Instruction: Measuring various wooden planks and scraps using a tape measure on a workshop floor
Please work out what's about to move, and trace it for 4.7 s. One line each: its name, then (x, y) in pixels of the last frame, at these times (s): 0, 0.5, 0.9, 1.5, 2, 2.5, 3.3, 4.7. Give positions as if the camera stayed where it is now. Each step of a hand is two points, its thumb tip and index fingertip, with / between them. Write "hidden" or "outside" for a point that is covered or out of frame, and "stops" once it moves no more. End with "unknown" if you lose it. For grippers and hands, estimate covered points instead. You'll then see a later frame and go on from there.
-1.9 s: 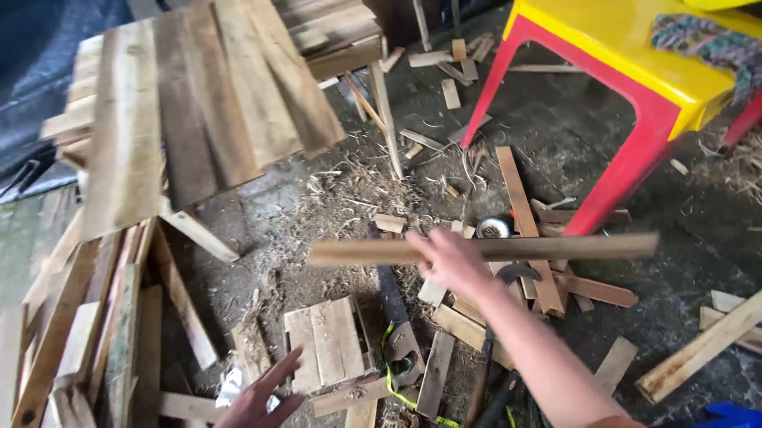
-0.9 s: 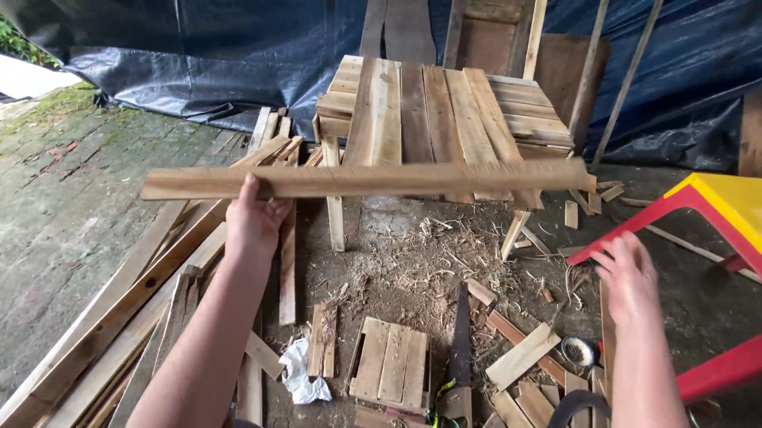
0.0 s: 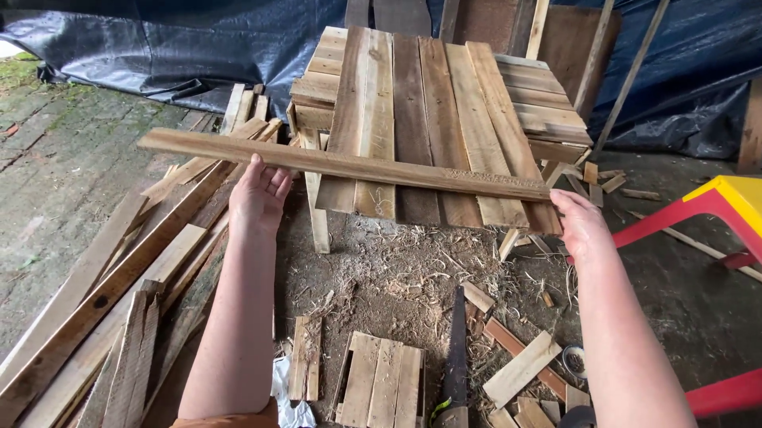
long brown wooden slat: (348, 166) (355, 173) (364, 171) (360, 176) (362, 176) (357, 173) (361, 173) (364, 174)
left hand: (255, 155)/(262, 163) (295, 170)/(276, 166) (327, 179)/(327, 168) (338, 180)/(341, 185) (347, 183)/(343, 184) (348, 181)/(342, 185) (351, 181)/(346, 181) (349, 180)/(337, 177)
right hand: (550, 189)/(556, 185) (537, 199)/(548, 191) (551, 199)/(556, 192) (550, 203)/(552, 195) (557, 202)/(559, 196) (559, 203)/(561, 201) stops

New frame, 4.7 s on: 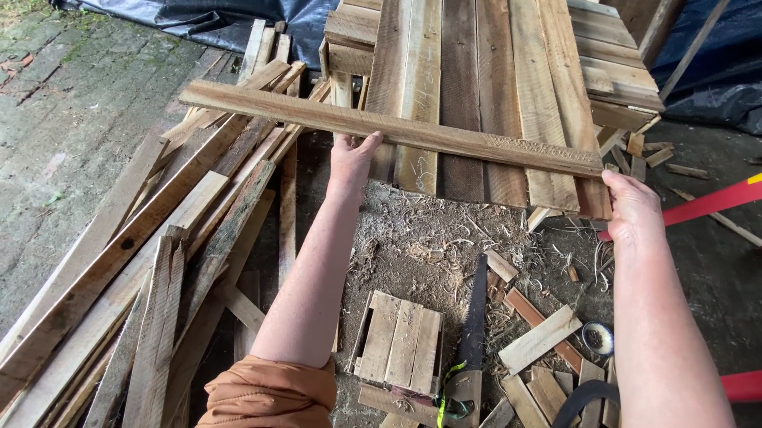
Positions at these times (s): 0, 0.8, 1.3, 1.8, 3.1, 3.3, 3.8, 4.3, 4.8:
long brown wooden slat: (393, 130) (388, 120) (364, 93) (451, 68) (557, 342) (564, 340) (608, 353) (452, 366) (388, 376)
yellow-green flexible measuring tape: (446, 384) (446, 384) (446, 384) (446, 384) (446, 384) (446, 384) (446, 384) (446, 384) (445, 417)
left hand: (378, 135)/(364, 131) (381, 127)/(361, 124) (371, 109)/(350, 90) (401, 90)/(377, 70) (533, 361)/(537, 334) (532, 357)/(536, 336) (528, 360)/(529, 321) (425, 337)/(422, 311) (361, 330)/(367, 324)
right hand: (611, 175)/(613, 174) (622, 170)/(620, 170) (667, 164)/(631, 165) (655, 169)/(625, 173) (538, 361)/(544, 344) (542, 349)/(550, 334) (577, 366)/(584, 345) (476, 413)/(469, 392) (431, 400)/(433, 390)

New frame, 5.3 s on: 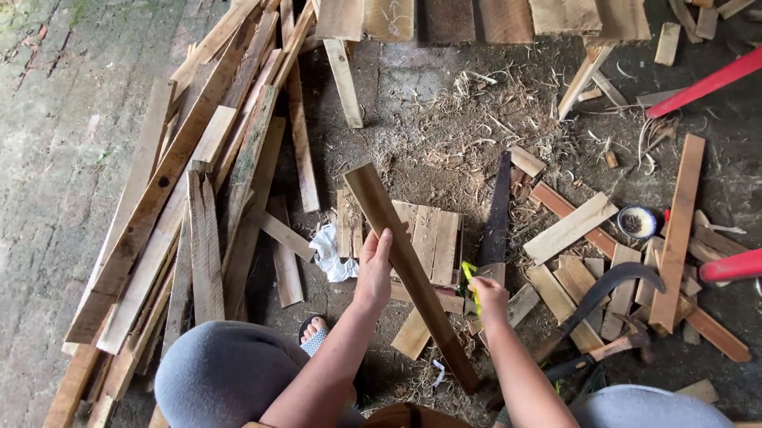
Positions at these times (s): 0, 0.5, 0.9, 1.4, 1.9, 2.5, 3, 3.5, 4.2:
long brown wooden slat: (411, 273) (427, 297) (436, 316) (432, 322) (430, 323) (433, 325) (434, 330) (437, 327) (425, 319)
yellow-green flexible measuring tape: (474, 291) (537, 277) (478, 240) (467, 234) (446, 236) (450, 267) (443, 276) (439, 275) (432, 268)
left hand: (387, 232)/(392, 220) (411, 233)/(418, 225) (419, 243)/(437, 225) (426, 246)/(437, 234) (433, 248)/(438, 230) (432, 249)/(441, 230) (438, 259)/(448, 237) (445, 262)/(451, 236) (429, 244)/(430, 220)
right hand: (470, 281)/(474, 281) (581, 247)/(581, 239) (510, 257)/(499, 247) (446, 274)/(437, 254) (450, 276)/(433, 265) (450, 251)/(452, 239) (443, 231)/(446, 227) (434, 234)/(437, 221) (451, 248)/(453, 236)

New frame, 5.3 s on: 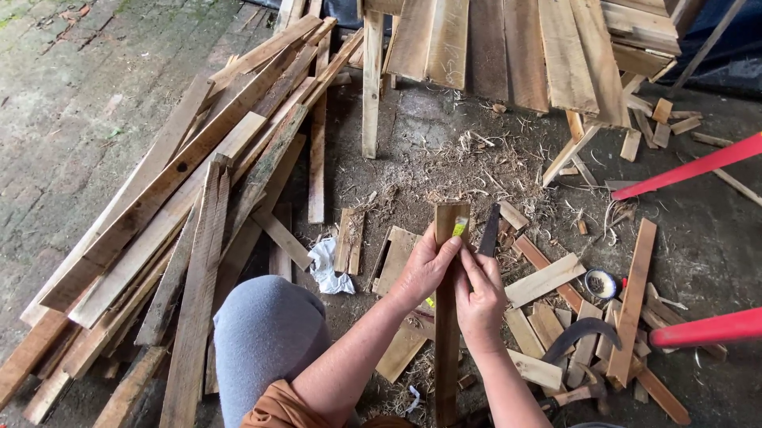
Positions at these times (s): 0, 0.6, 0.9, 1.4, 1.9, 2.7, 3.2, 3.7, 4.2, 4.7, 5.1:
long brown wooden slat: (448, 311) (448, 313) (448, 311) (438, 299) (443, 232) (447, 239) (451, 235) (441, 224) stops
yellow-green flexible measuring tape: (456, 238) (453, 233) (454, 234) (441, 260) (440, 223) (442, 226) (453, 233) (463, 236) (458, 235) (452, 231) (449, 233)
left hand: (461, 243)/(464, 229) (458, 240)/(464, 229) (454, 239)/(458, 224) (435, 220)/(445, 210) (384, 139)/(391, 128) (327, 133)/(338, 128) (320, 137)/(335, 131) (306, 131)/(316, 125) (298, 134)/(310, 127) (284, 131)/(299, 123) (298, 129)/(309, 121)
right hand: (457, 268)/(457, 246) (460, 267)/(454, 250) (461, 263)/(459, 247) (445, 302)/(444, 297) (512, 303)/(516, 302) (583, 334)/(579, 321) (622, 352)/(615, 341) (691, 383)/(672, 368) (663, 360)/(649, 353) (666, 361)/(656, 346) (649, 359)/(643, 344)

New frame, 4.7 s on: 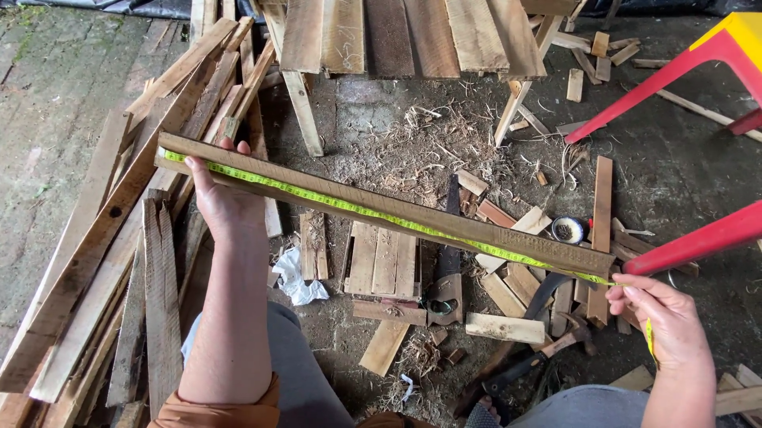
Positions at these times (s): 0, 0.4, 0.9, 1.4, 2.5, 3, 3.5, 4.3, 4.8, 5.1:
long brown wooden slat: (387, 210) (384, 213) (378, 229) (387, 239) (394, 247) (401, 249) (405, 253) (406, 254) (403, 235) (402, 227)
yellow-green flexible measuring tape: (393, 219) (390, 222) (365, 242) (372, 230) (384, 239) (390, 239) (393, 241) (392, 241) (377, 225) (373, 219)
left hand: (184, 162)/(204, 147) (194, 158)/(212, 144) (282, 152)/(289, 136) (331, 168)/(340, 157) (306, 163)/(314, 149) (297, 164)/(305, 155) (297, 163)/(302, 155) (298, 163)/(305, 155) (271, 163)/(276, 154) (247, 167)/(252, 161)
right hand: (630, 292)/(619, 280) (615, 294)/(607, 280) (514, 310)/(508, 282) (395, 292)/(386, 269) (433, 289)/(430, 287) (444, 282)/(445, 275) (444, 280)/(442, 264) (443, 283)/(438, 267) (434, 257)/(439, 240) (425, 238)/(431, 221)

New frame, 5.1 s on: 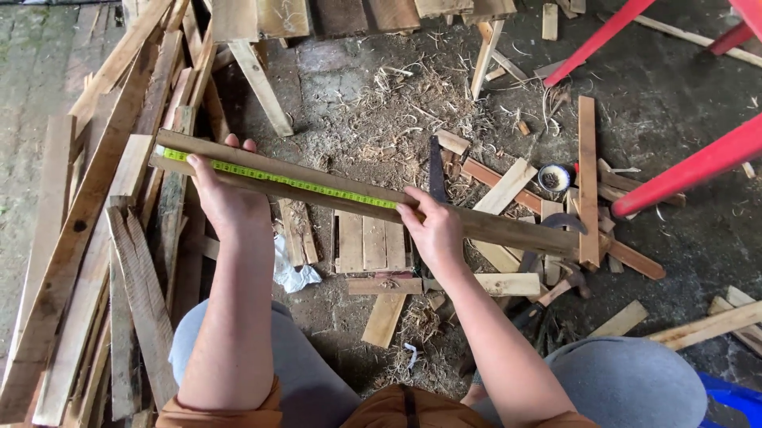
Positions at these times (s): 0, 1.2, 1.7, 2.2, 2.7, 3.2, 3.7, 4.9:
long brown wooden slat: (371, 199) (368, 203) (367, 203) (367, 201) (367, 201) (367, 201) (367, 201) (347, 201)
right hand: (397, 206)/(401, 188) (418, 217)/(410, 196) (421, 218)/(412, 198) (416, 218)/(410, 199) (413, 218)/(409, 201) (413, 220)/(409, 202) (409, 219)/(408, 204) (407, 222)/(409, 211)

